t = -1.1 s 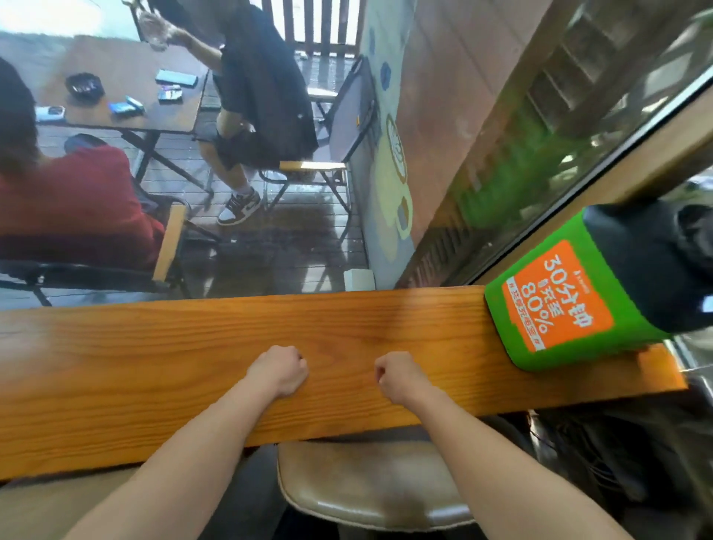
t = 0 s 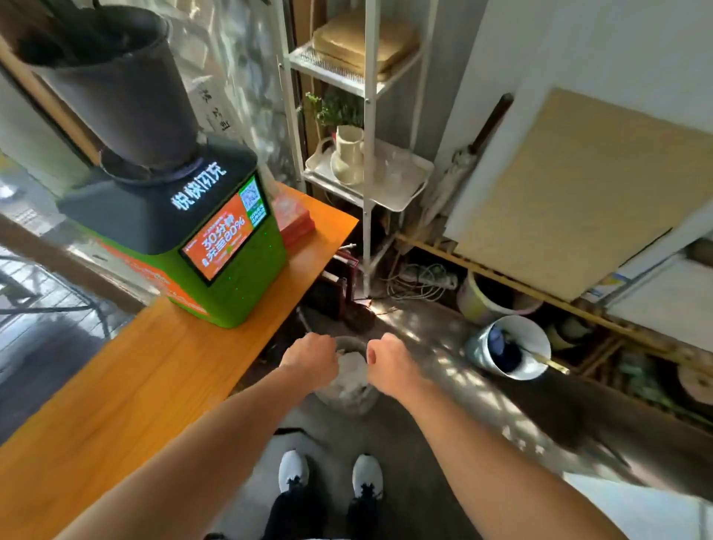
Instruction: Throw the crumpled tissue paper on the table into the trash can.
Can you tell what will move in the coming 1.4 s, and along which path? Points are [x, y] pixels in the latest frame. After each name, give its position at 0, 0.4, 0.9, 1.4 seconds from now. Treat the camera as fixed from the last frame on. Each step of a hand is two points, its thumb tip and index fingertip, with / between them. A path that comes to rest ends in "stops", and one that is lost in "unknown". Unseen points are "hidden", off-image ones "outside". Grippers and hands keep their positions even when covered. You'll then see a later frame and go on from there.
left hand: [330, 355]/[328, 358] [338, 371]/[334, 371] [338, 369]/[338, 373] [343, 351]/[338, 355]
right hand: [373, 358]/[371, 364] [359, 375]/[358, 376] [347, 364]/[349, 364] [374, 350]/[374, 355]

